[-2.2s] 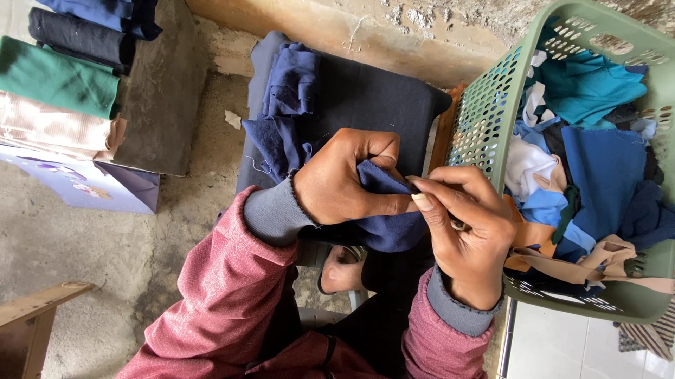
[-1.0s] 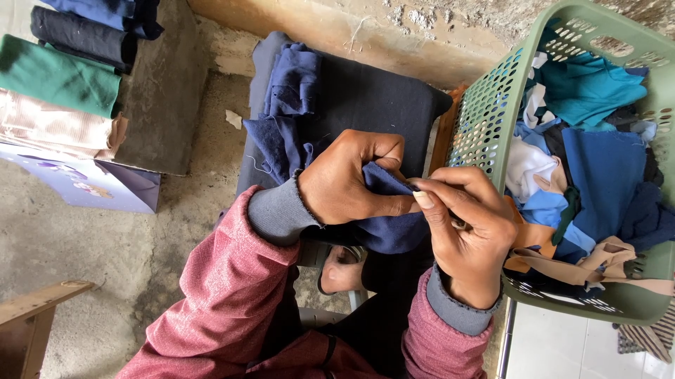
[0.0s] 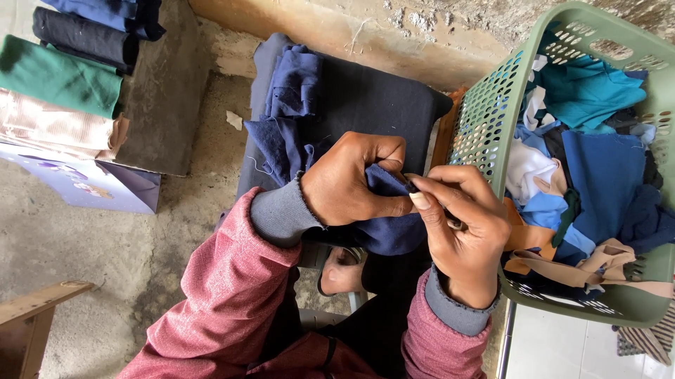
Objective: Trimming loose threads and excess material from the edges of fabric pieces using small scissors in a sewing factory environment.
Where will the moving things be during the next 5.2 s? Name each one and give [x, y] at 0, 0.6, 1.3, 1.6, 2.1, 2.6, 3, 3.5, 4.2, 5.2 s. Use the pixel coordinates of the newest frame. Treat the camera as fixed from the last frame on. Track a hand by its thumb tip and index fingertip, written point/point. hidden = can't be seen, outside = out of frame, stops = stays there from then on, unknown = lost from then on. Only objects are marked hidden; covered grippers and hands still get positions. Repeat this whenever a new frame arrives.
navy blue fabric piece: [390, 217] [391, 217] [388, 211] [386, 208] [379, 200] [386, 192] [389, 169] [384, 171] [386, 160] [379, 153]
small black thread snips: [435, 206] [435, 206] [476, 177] [464, 190] [460, 190] [524, 196] [518, 211] [500, 215] [489, 218] [452, 196]
left hand: [416, 200]/[369, 171] [417, 201]/[370, 172] [424, 198]/[367, 167] [420, 189]/[381, 155] [414, 201]/[401, 164] [347, 179]/[344, 160] [347, 98]/[362, 85] [393, 140]/[349, 48] [416, 167]/[375, 75] [413, 165]/[366, 75]
right hand: [421, 191]/[415, 176] [419, 189]/[415, 177] [513, 157]/[473, 127] [420, 174]/[417, 195] [427, 176]/[421, 176] [494, 178]/[490, 183] [485, 189]/[481, 190] [468, 190]/[463, 197] [455, 191]/[449, 198] [453, 189]/[441, 179]

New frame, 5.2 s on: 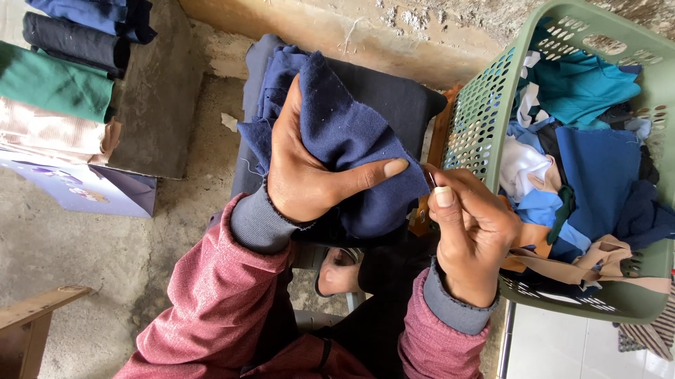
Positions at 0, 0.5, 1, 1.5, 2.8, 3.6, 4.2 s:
left hand: [398, 164]/[348, 73] [399, 164]/[351, 74] [400, 164]/[353, 76] [401, 165]/[357, 89] [405, 171]/[366, 90] [409, 176]/[369, 83] [409, 178]/[372, 90]
right hand: [442, 187]/[430, 177] [432, 187]/[424, 169] [433, 183]/[418, 174] [436, 182]/[424, 164] stops

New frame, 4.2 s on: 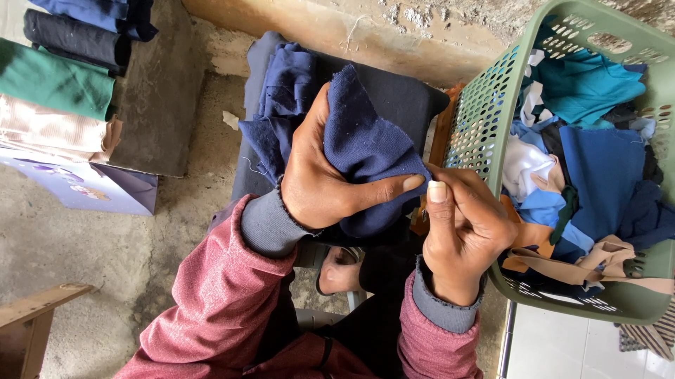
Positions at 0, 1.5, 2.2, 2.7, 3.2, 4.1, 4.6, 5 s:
navy blue fabric piece: [373, 158] [378, 162] [370, 155] [370, 160] [377, 171] [380, 177] [382, 177] [385, 177]
small black thread snips: [440, 192] [444, 187] [459, 203] [443, 192] [438, 197] [436, 197] [437, 196] [443, 197]
left hand: [412, 178]/[375, 89] [419, 187]/[380, 130] [393, 165]/[369, 83] [398, 177]/[376, 109] [408, 193]/[387, 144] [412, 199]/[382, 168] [413, 197]/[390, 167] [416, 206]/[394, 166]
right hand: [437, 181]/[427, 168] [446, 183]/[436, 167] [431, 194]/[433, 180] [450, 192]/[440, 166] [438, 190]/[431, 176] [435, 188]/[421, 178] [439, 184]/[424, 181] [435, 212]/[442, 183]

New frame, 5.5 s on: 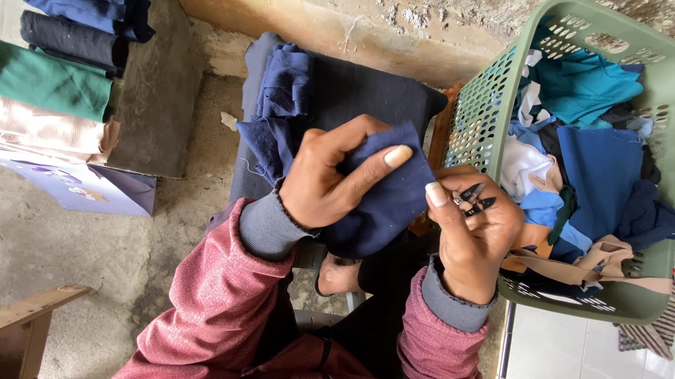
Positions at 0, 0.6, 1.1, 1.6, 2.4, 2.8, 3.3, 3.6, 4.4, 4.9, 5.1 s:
navy blue fabric piece: [385, 195] [379, 219] [384, 207] [426, 200] [403, 195] [370, 203] [354, 205] [367, 208] [358, 213] [355, 209] [354, 208]
small black thread snips: [470, 201] [452, 207] [523, 192] outside [611, 190] [483, 160] [401, 161] [401, 160] [396, 172] stops
left hand: [402, 154]/[393, 158] [412, 204]/[408, 204] [355, 210]/[348, 194] [307, 179]/[284, 167] [230, 81]/[250, 91] [296, 126]/[287, 132] [301, 178]/[291, 190] [347, 165]/[351, 179] [353, 194]/[360, 178] [348, 198]/[349, 182] [351, 188]/[349, 171]
right hand: [433, 187]/[431, 197] [412, 186]/[410, 188] [484, 169]/[481, 178] outside/[647, 184] [590, 166]/[583, 179] [461, 132]/[477, 125] [371, 159]/[372, 165] [366, 158]/[370, 166] [371, 184]/[366, 182] [366, 189]/[365, 186] [363, 185]/[364, 172]

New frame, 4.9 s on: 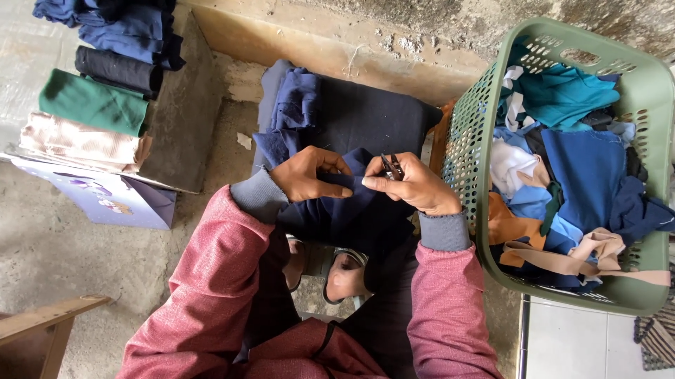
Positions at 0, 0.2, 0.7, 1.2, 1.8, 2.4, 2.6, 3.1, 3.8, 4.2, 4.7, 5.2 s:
navy blue fabric piece: [356, 202] [356, 202] [356, 198] [355, 197] [338, 189] [338, 188] [338, 188] stops
small black thread snips: [391, 168] [391, 165] [396, 159] [393, 154] [374, 201] [361, 199] stops
left hand: [350, 192]/[351, 179] [352, 183]/[350, 169] [352, 176]/[351, 170] [348, 172]/[348, 171] [345, 160]/[351, 154] [354, 163]/[362, 155] [356, 162]/[364, 154] [356, 165]/[364, 157] [354, 168]/[363, 159] [353, 170]/[360, 160] [358, 179]/[366, 161] [355, 175]/[362, 155]
right hand: [366, 183]/[364, 181] [363, 179]/[364, 168] [360, 177]/[365, 160] [360, 163]/[363, 152] [379, 189]/[360, 180] [365, 185]/[348, 185] stops

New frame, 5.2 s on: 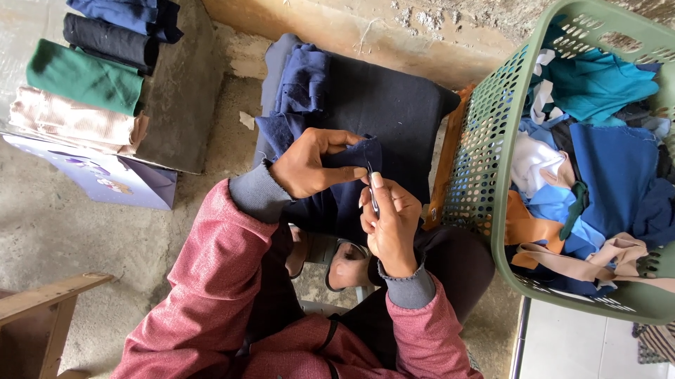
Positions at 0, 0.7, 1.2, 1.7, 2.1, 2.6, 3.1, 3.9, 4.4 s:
left hand: [365, 171]/[375, 148] [358, 166]/[371, 141] [361, 169]/[377, 140] [359, 168]/[374, 140] [361, 170]/[377, 141] [360, 171]/[378, 142] [362, 172]/[379, 144] [356, 166]/[377, 137] [356, 170]/[375, 133]

